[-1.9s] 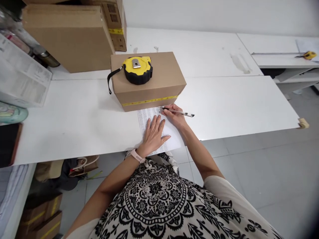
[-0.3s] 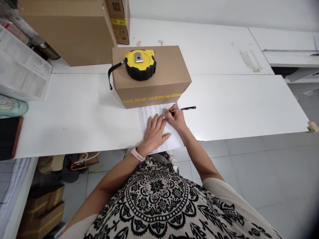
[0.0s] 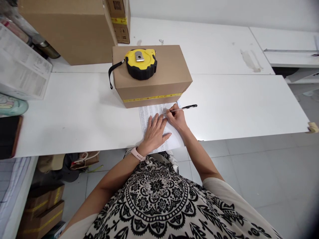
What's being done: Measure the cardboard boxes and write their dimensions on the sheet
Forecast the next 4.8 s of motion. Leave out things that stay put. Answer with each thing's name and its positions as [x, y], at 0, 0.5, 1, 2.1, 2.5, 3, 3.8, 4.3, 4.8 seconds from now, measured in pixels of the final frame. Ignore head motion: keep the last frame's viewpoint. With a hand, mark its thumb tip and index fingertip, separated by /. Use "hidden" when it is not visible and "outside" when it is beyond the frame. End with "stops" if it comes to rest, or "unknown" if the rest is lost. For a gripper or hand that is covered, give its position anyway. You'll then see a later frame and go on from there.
black and clear pen: [182, 108] [183, 108] [183, 108] [185, 108] [184, 108] [185, 107] [185, 107] [186, 106] [182, 116]
right hand: [166, 111]/[170, 113] [167, 110]/[171, 112] [168, 110]/[171, 113] [169, 110]/[172, 112] [168, 110]/[171, 112] [169, 110]/[172, 112] [170, 110]/[172, 112] [170, 110]/[172, 111] [173, 111]/[172, 110]

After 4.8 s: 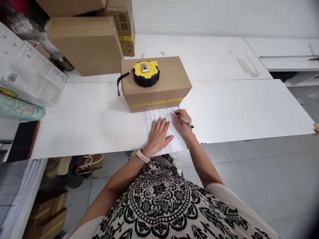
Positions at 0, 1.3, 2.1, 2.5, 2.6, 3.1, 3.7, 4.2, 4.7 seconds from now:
yellow and black tape measure: [146, 73] [151, 115] [99, 75] [91, 80] [88, 80] [86, 81] [85, 88] [156, 160] [164, 142]
black and clear pen: [184, 119] [182, 139] stops
left hand: [173, 135]/[169, 123] [155, 118]/[148, 98] unknown
right hand: [176, 114]/[174, 114] [173, 110]/[173, 114] [200, 59]/[199, 68] [186, 73]/[186, 78] [185, 73]/[186, 79] [182, 75]/[186, 80] [190, 69]/[193, 72] [163, 42]/[167, 41] unknown

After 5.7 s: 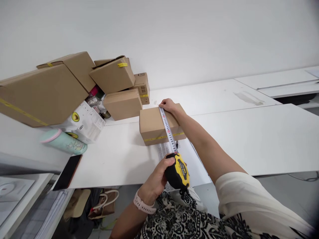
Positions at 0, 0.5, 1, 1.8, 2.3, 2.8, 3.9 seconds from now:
yellow and black tape measure: [177, 171] [139, 160] [129, 143] [131, 138] [158, 175] [179, 190] [187, 182]
left hand: [174, 158]/[178, 155] [139, 160]/[139, 145] [120, 143]/[129, 134] [125, 133]/[131, 128] [153, 165]/[159, 155] [178, 175]/[181, 170] [185, 171]/[187, 168]
right hand: [160, 107]/[161, 108] [196, 111]/[193, 107] [189, 114]/[187, 111] [182, 112]/[181, 113] [180, 103]/[180, 97] unknown

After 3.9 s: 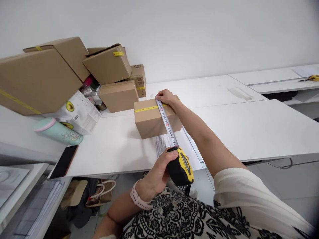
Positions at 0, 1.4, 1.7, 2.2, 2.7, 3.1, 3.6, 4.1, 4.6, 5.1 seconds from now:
yellow and black tape measure: [180, 166] [139, 139] [129, 125] [129, 119] [145, 107] [156, 109] [151, 111] stops
black and clear pen: [175, 144] [175, 144] [175, 144] [175, 144] [174, 147] [173, 148] [196, 129] [184, 130] stops
left hand: [178, 152]/[181, 152] [139, 136]/[134, 130] [127, 118]/[130, 116] [128, 109]/[131, 110] [153, 111]/[149, 96] [161, 117]/[162, 106] [178, 150]/[180, 147] [176, 150]/[176, 143] stops
right hand: [157, 98]/[157, 100] [183, 117]/[181, 114] [179, 107]/[179, 104] [176, 104]/[177, 108] [171, 135]/[171, 139] [172, 140]/[174, 144] [184, 131]/[182, 133] [177, 134]/[179, 135] [176, 136]/[180, 138] [176, 137]/[179, 138]

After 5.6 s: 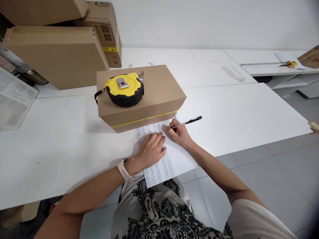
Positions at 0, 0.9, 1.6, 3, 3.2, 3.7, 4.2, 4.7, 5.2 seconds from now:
black and clear pen: [186, 123] [186, 122] [187, 122] [187, 122] [187, 122] [188, 120] [187, 121] [183, 143] [174, 142]
left hand: [165, 146]/[165, 138] [165, 146]/[166, 138] [165, 146]/[166, 138] [165, 147]/[165, 138] [165, 146]/[165, 138] [165, 147]/[165, 138] [165, 147]/[165, 138] [164, 146]/[166, 139] [138, 102]/[106, 67]
right hand: [166, 128]/[170, 130] [166, 128]/[170, 130] [167, 127]/[171, 129] [168, 127]/[172, 129] [168, 127]/[172, 130] [169, 127]/[173, 129] [168, 127]/[173, 129] [180, 131]/[173, 127] [180, 132]/[172, 127]

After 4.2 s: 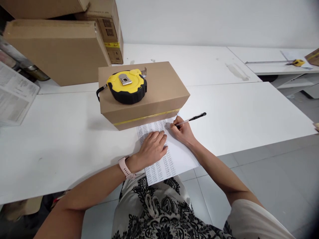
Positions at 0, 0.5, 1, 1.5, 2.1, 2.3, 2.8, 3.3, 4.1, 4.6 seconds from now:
yellow and black tape measure: [128, 86] [128, 86] [126, 87] [112, 102] [129, 131] [83, 116] [43, 120] [24, 93] [13, 98] [10, 106]
black and clear pen: [190, 119] [188, 142] [189, 150] stops
left hand: [166, 145]/[167, 137] [166, 144]/[167, 137] [141, 100]/[109, 63] [90, 91]/[117, 90] [122, 139]/[129, 125] [47, 111]/[77, 107] outside/[23, 110] outside/[21, 83] outside/[11, 89] outside/[10, 97]
right hand: [170, 125]/[175, 128] [182, 130]/[175, 126] [182, 130]/[173, 126] [196, 121]/[189, 117] [159, 103]/[154, 103] [210, 50]/[199, 57] [198, 52]/[200, 50] [185, 75]/[188, 77] [177, 81]/[179, 82] [175, 80]/[176, 85]

